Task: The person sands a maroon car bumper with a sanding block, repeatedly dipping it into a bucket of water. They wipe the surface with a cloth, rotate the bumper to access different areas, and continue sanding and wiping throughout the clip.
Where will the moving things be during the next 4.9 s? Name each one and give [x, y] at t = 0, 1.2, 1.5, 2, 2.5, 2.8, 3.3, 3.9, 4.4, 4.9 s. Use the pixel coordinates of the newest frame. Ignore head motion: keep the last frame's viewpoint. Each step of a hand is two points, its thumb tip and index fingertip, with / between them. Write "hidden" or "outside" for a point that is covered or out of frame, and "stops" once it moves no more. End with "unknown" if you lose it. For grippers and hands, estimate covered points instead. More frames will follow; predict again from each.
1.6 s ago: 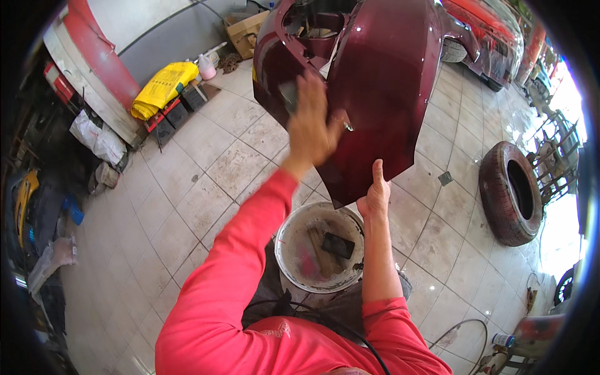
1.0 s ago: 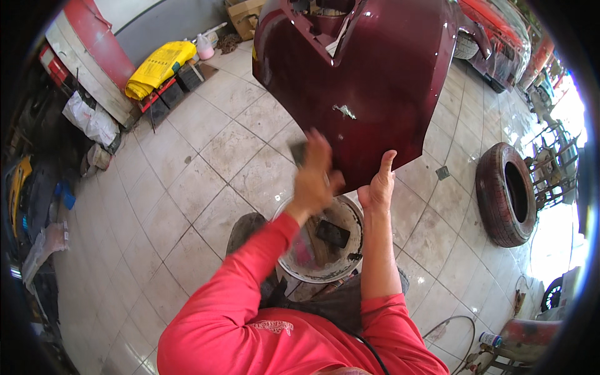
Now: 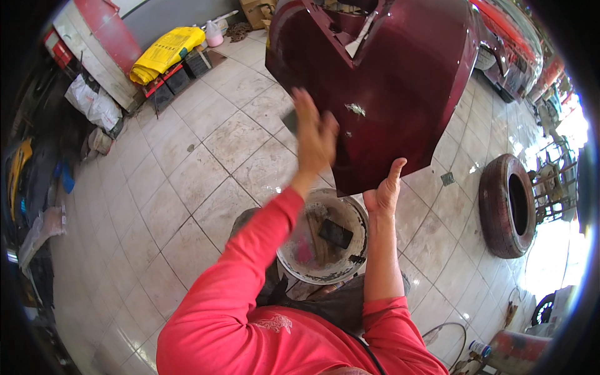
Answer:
dark sandpaper piece: [292, 121] [304, 216] [305, 228] [421, 92] [370, 150] [407, 118] [339, 173] [284, 112] [280, 53] [256, 31]
maroon car bumper: [373, 77] [380, 52] [392, 52] [387, 63] [380, 68] [379, 63] [373, 69] [373, 85] [373, 82] [364, 77]
left hand: [329, 116]/[303, 92] [305, 242]/[304, 238] [295, 241]/[294, 238] [408, 153]/[436, 138] [371, 179]/[399, 171] [401, 164]/[429, 154] [356, 196]/[372, 169] [329, 131]/[311, 96] [331, 72]/[319, 41] [315, 40]/[297, 13]
right hand: [404, 158]/[382, 147] [388, 153]/[374, 157] [396, 159]/[375, 158] [401, 163]/[387, 148] [401, 161]/[388, 144] [402, 164]/[388, 147] [399, 159]/[375, 141] [390, 164]/[373, 154] [390, 161]/[369, 149] [384, 163]/[365, 153]

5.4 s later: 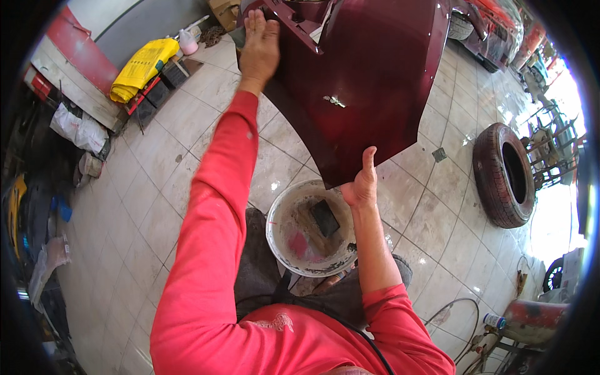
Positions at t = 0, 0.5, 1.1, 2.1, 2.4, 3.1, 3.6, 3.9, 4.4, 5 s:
dark sandpaper piece: [240, 56] [251, 73] [302, 145] [289, 132] [231, 75] [305, 101] [304, 101] [307, 97] [306, 129] [329, 35]
maroon car bumper: [351, 66] [353, 63] [351, 61] [355, 61] [342, 67] [354, 64] [343, 59] [343, 61] [345, 54] [344, 63]
left hand: [281, 30]/[260, 11] [290, 65]/[263, 48] [345, 137]/[309, 105] [331, 128]/[295, 102] [267, 64]/[253, 49] [354, 118]/[327, 73] [367, 121]/[339, 71] [367, 118]/[343, 70] [356, 148]/[338, 102] [378, 86]/[366, 38]
right hand: [375, 149]/[351, 138] [377, 148]/[354, 138] [379, 145]/[358, 132] [379, 147]/[357, 134] [373, 146]/[347, 135] [381, 148]/[362, 139] [369, 145]/[355, 138] [370, 140]/[358, 145] [374, 143]/[353, 147] [389, 155]/[366, 141]

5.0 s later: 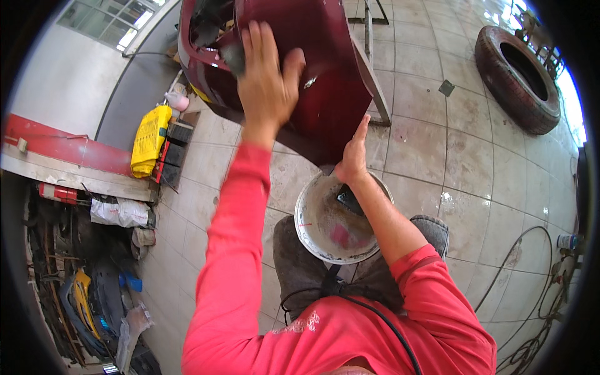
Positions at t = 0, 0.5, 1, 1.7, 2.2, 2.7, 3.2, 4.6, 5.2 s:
dark sandpaper piece: [234, 56] hidden hidden [284, 161] [304, 194] [302, 196] hidden [347, 208] [311, 214]
left hand: [306, 66]/[267, 34] [342, 228]/[344, 222] [344, 230]/[341, 228] [290, 162]/[289, 154] [324, 194]/[315, 181] [324, 191]/[315, 179] [360, 214]/[362, 207] [346, 196]/[351, 192] [304, 212]/[308, 207]
right hand: [369, 117]/[348, 114] [368, 112]/[334, 109] [371, 118]/[343, 125] [345, 191]/[348, 199] [362, 231]/[370, 230] [252, 93]/[234, 80] [342, 208]/[347, 190] [329, 202]/[347, 188] [406, 304]/[411, 302]

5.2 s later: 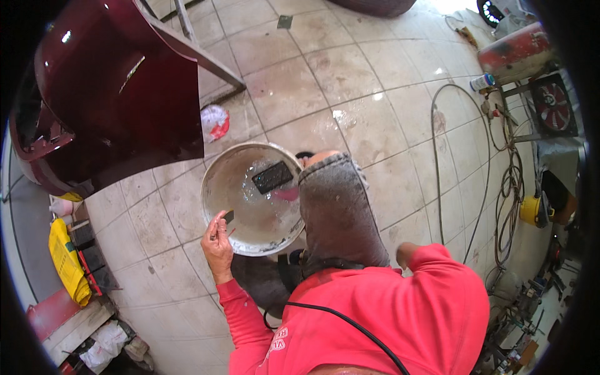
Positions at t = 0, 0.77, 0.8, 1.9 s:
dark sandpaper piece: [228, 217] [190, 214] [171, 215] [74, 188]
left hand: [220, 221]/[221, 213] [184, 203]/[180, 187] [158, 205]/[150, 189] [91, 155]/[63, 165]
right hand: [374, 224]/[377, 219] [186, 124]/[198, 113] [189, 114]/[199, 111] [207, 81]/[186, 105]

